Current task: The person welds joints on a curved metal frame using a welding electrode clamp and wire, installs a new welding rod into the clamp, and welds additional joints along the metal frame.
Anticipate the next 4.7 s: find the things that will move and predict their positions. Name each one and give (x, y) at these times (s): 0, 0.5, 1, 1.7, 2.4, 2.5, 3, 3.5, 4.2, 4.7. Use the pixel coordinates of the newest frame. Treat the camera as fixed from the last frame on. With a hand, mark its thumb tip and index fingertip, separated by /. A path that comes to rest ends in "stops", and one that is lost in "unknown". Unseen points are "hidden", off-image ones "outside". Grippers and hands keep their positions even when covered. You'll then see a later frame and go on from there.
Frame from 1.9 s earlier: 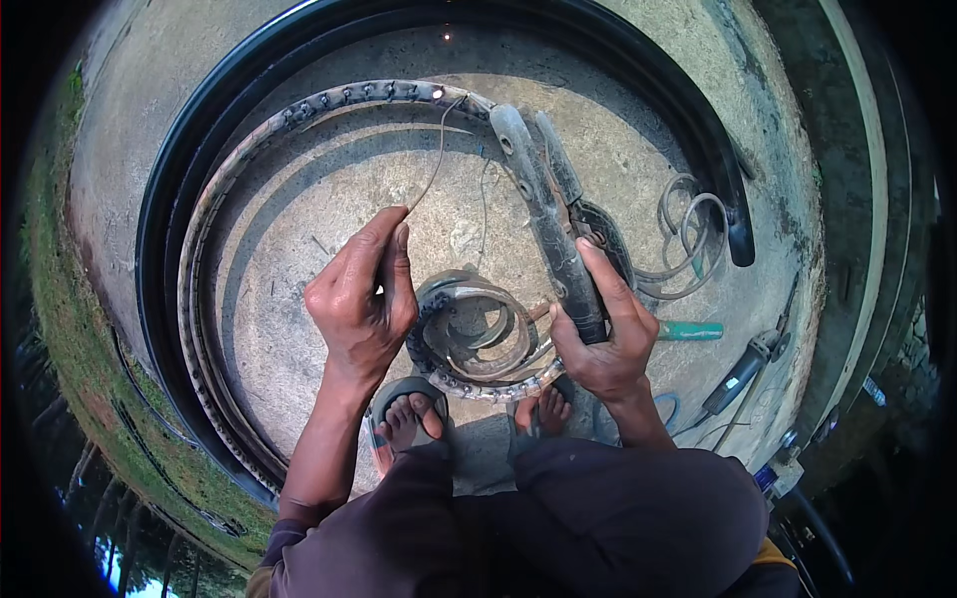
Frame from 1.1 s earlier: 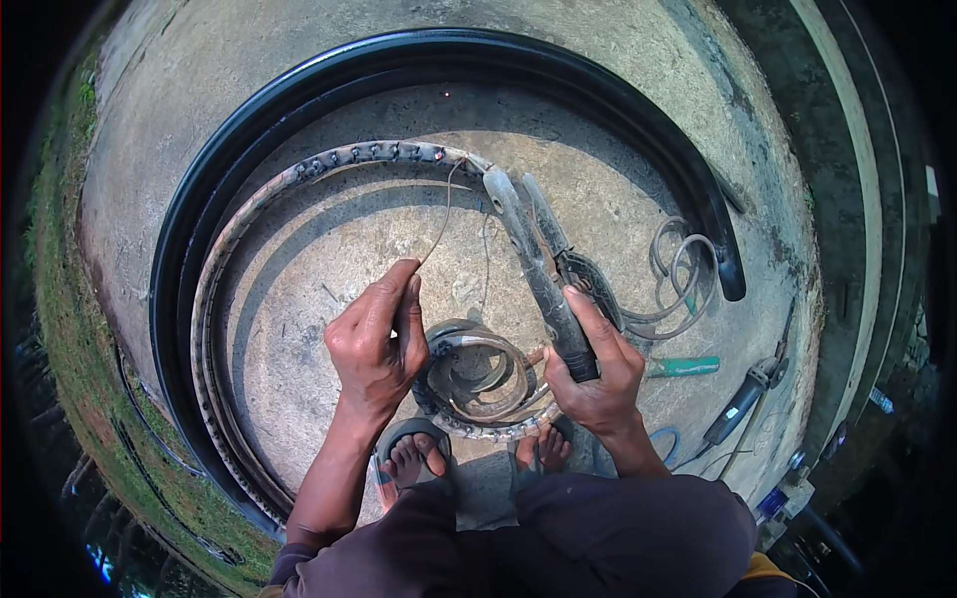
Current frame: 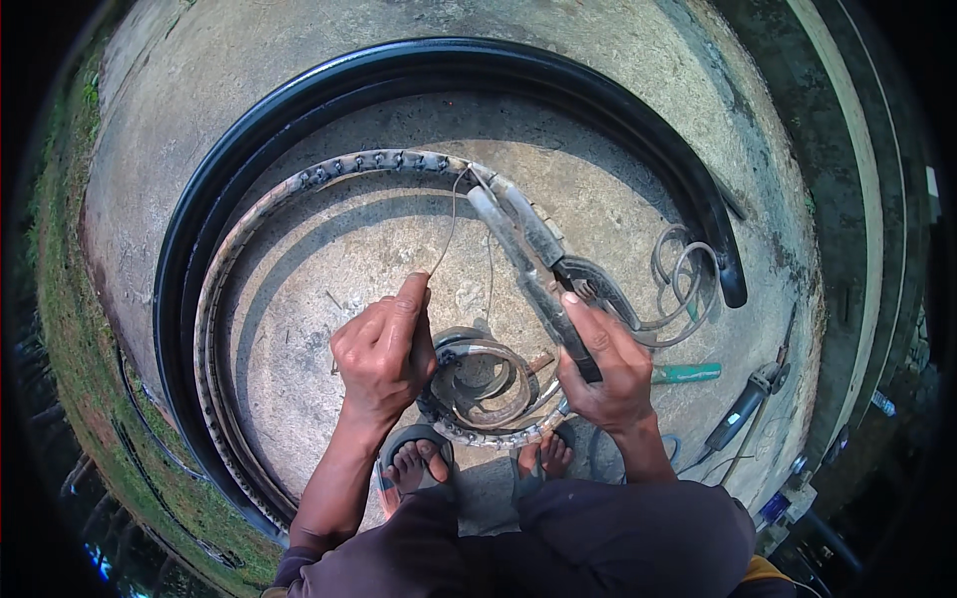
welding electrode clamp: (541, 275) (537, 282) (585, 276) (552, 266) (548, 270) (550, 271) (570, 281) (567, 284) (568, 280) (580, 284)
thin filler wire: (453, 226) (451, 231) (412, 228) (448, 217) (450, 223) (447, 227) (473, 233) stops
left hand: (415, 300)/(420, 276) (414, 300)/(411, 280) (371, 294)/(372, 274) (408, 286)/(410, 265) (410, 290)/(413, 266) (409, 293)/(412, 268) (429, 302)/(433, 280) (434, 299)/(439, 272) (429, 297)/(435, 269) (427, 299)/(431, 276)
right hand: (568, 347)/(589, 284) (572, 352)/(580, 300) (579, 359)/(614, 295) (559, 348)/(575, 283) (559, 348)/(576, 284) (558, 353)/(575, 287) (568, 362)/(593, 305) (569, 357)/(594, 300) (568, 357)/(590, 296) (571, 364)/(601, 307)

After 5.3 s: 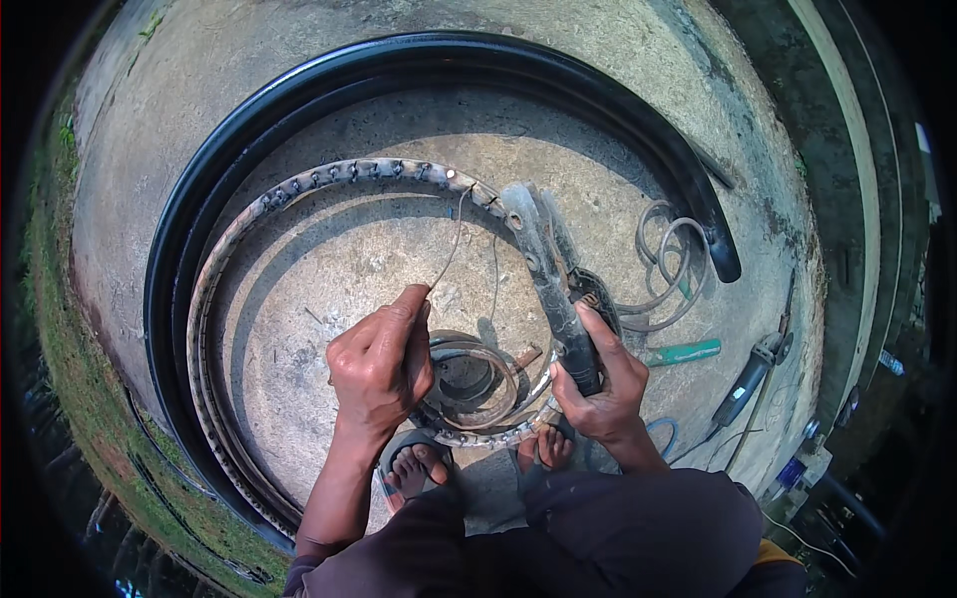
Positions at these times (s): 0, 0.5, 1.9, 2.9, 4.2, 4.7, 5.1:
welding electrode clamp: (558, 284) (552, 285) (568, 298) (566, 301) (557, 301) (600, 313) (583, 308)
thin filler wire: (456, 239) (456, 244) (476, 249) (463, 254) (465, 271) (487, 281) (496, 262)
left hand: (419, 311)/(422, 287) (418, 312)/(422, 287) (427, 318)/(437, 296) (420, 324)/(425, 300) (438, 327)/(440, 297) (443, 342)/(450, 318) (446, 320)/(453, 298)
right hand: (563, 364)/(581, 305) (561, 362)/(576, 303) (572, 373)/(593, 319) (572, 376)/(590, 319) (566, 366)/(582, 317) (594, 384)/(624, 332) (582, 379)/(605, 326)

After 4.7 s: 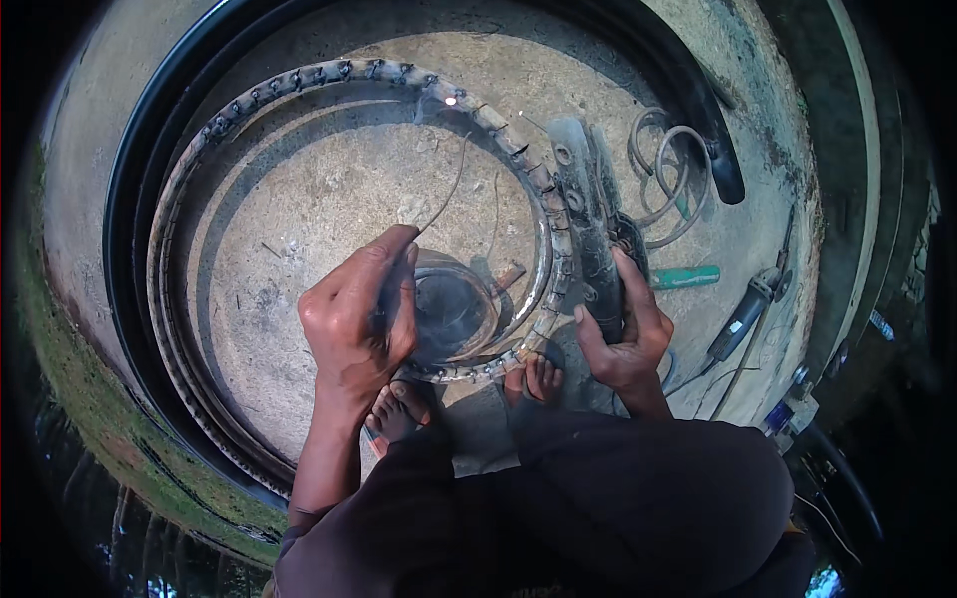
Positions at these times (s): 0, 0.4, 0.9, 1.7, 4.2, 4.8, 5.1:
welding electrode clamp: (591, 227) (571, 219) (555, 212) (595, 238) (570, 253) (596, 249) (589, 248)
thin filler wire: (453, 187) (462, 162) (460, 160) (472, 201) (475, 204) (488, 202) (495, 196)
left hand: (405, 264)/(411, 234) (405, 236)/(411, 208) (407, 228)/(411, 202) (415, 260)/(419, 239) (430, 240)/(431, 224) (435, 238)/(438, 226) (438, 232)/(442, 219)
right hand: (585, 310)/(619, 250) (572, 303)/(597, 240) (560, 300)/(586, 232) (586, 322)/(616, 262) (576, 329)/(595, 269) (590, 324)/(623, 269) (583, 328)/(612, 269)

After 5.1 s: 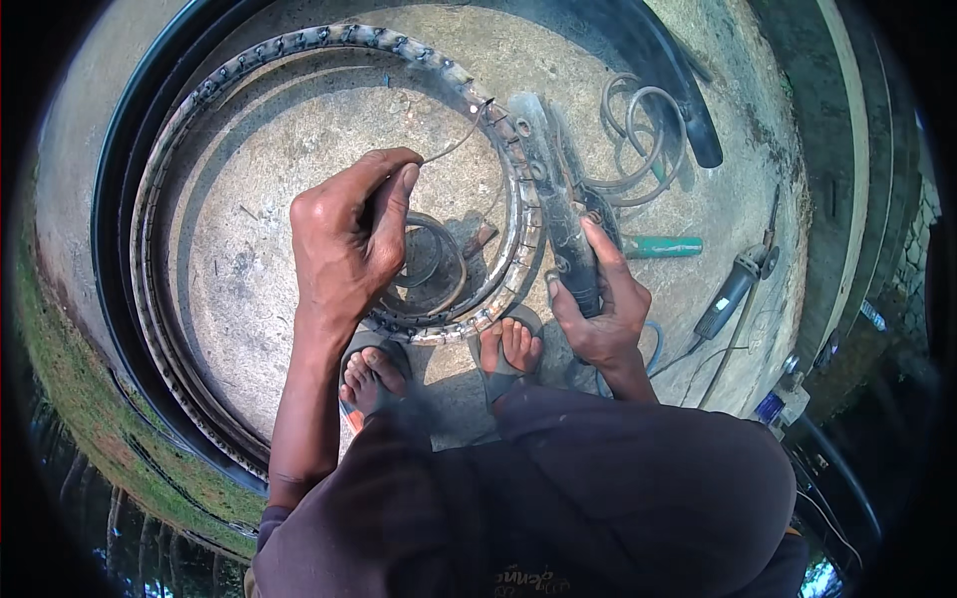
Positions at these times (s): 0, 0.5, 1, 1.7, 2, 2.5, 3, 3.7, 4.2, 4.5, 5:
welding electrode clamp: (561, 202) (558, 199) (555, 199) (562, 202) (554, 200) (553, 201) (555, 201) (559, 210) (574, 217) (533, 207) (559, 198)
left hand: (405, 175)/(409, 163) (409, 161)/(414, 154) (405, 162)/(410, 154) (408, 162)/(411, 153) (411, 160)/(416, 153) (412, 165)/(414, 156) (419, 159)/(421, 150) (418, 154)/(418, 148) (421, 152)/(424, 143) (416, 148)/(419, 139) (413, 149)/(416, 144)
right hand: (558, 285)/(584, 221) (559, 276)/(586, 214) (553, 280)/(581, 216) (558, 283)/(586, 219) (553, 281)/(576, 219) (554, 286)/(577, 222) (553, 283)/(577, 220) (550, 285)/(577, 216) (593, 271)/(579, 207) (560, 272)/(562, 228) (552, 278)/(581, 211)

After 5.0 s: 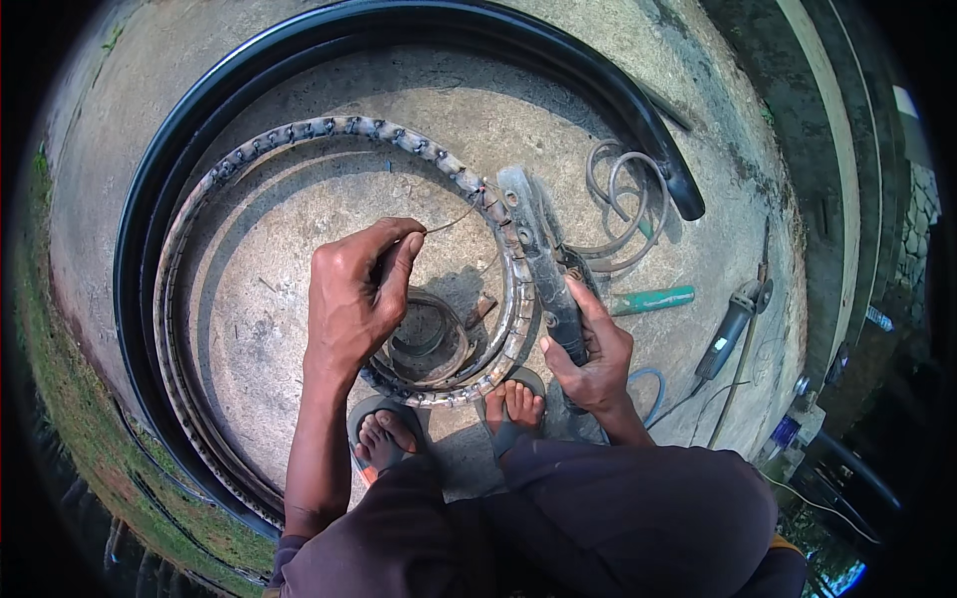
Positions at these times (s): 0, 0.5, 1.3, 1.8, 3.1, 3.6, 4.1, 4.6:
thin filler wire: (458, 220) (458, 219) (459, 219) (456, 218) (455, 219) (436, 228) (455, 218) (465, 228)

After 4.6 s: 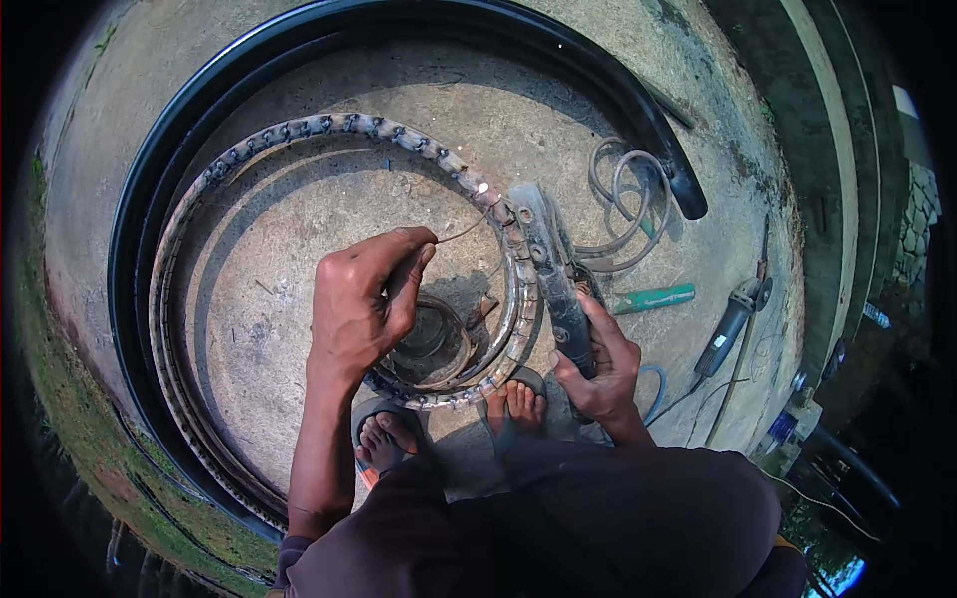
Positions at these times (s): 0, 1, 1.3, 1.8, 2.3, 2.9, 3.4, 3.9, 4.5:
welding electrode clamp: (556, 278) (560, 282) (558, 277) (558, 285) (572, 298) (564, 297) (559, 297) (569, 296) (556, 295)
thin filler wire: (467, 229) (471, 226) (469, 225) (456, 228) (481, 251) (485, 242) (474, 245) (479, 243) (481, 243)
left hand: (425, 256)/(429, 240) (432, 242)/(435, 231) (428, 245)/(429, 232) (416, 250)/(412, 247) (442, 268)/(445, 255) (447, 253)/(448, 243) (443, 258)/(443, 242) (444, 261)/(447, 250) (449, 258)/(450, 246)
right hand: (560, 357)/(580, 294) (560, 355)/(583, 291) (559, 354)/(580, 291) (559, 358)/(579, 296) (568, 367)/(596, 306) (565, 366)/(585, 307) (563, 366)/(582, 309) (567, 368)/(590, 309) (560, 368)/(578, 309)

